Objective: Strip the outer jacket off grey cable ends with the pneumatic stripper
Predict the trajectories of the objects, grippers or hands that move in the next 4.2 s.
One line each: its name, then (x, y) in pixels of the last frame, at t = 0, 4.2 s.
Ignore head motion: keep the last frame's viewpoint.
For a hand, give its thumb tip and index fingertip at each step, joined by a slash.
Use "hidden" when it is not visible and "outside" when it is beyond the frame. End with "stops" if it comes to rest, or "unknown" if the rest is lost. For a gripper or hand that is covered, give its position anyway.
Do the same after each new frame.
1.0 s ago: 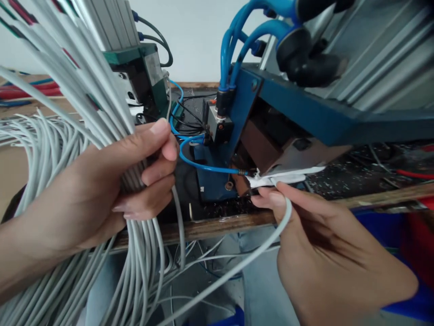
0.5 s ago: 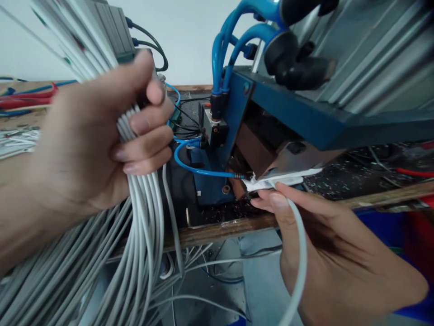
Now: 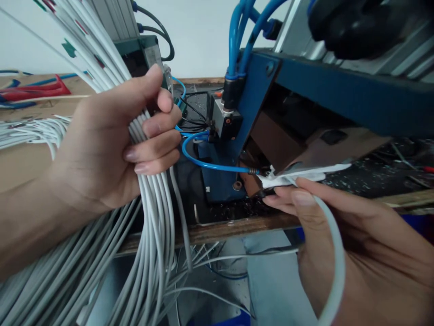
bundle of grey cables: (155, 186) (116, 166)
left hand: (152, 76)/(165, 105) (148, 74)/(133, 100)

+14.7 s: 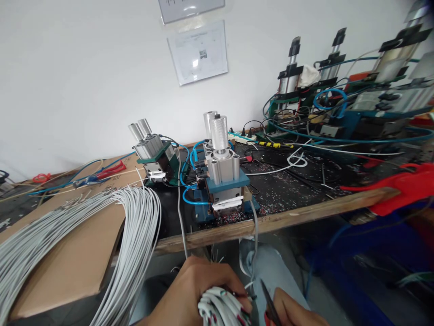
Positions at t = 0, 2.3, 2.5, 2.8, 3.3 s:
bundle of grey cables: (218, 308) (163, 241) (168, 242) (167, 238) (146, 233)
single grey cable: (250, 286) (197, 238) (201, 238) (215, 236) (231, 234)
left hand: outside/(246, 313) (197, 222)/(192, 238) (202, 224)/(197, 235) (197, 223)/(193, 234) (153, 183)/(157, 185)

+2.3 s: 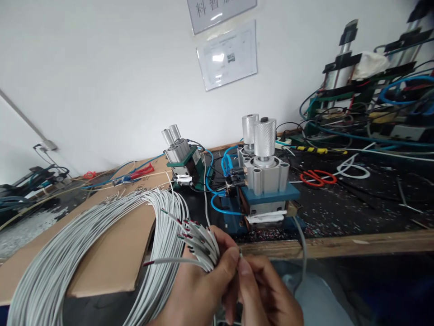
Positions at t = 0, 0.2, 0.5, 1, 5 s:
bundle of grey cables: (202, 254) (208, 255) (205, 250) (182, 241) (212, 258)
single grey cable: (241, 257) (245, 257) (259, 256) (275, 255) hidden
left hand: (244, 239)/(231, 254) (250, 243)/(237, 251) (238, 238)/(233, 250) (188, 188)/(192, 191) (246, 269)/(240, 272)

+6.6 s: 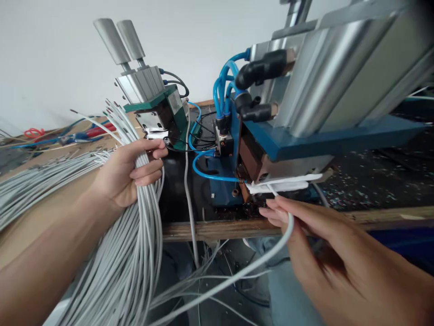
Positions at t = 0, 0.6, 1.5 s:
bundle of grey cables: (146, 197) (156, 180) (159, 181)
single grey cable: (289, 230) (305, 237) (300, 237)
left hand: (159, 153)/(163, 148) (162, 127)/(170, 131) (163, 130)/(167, 132)

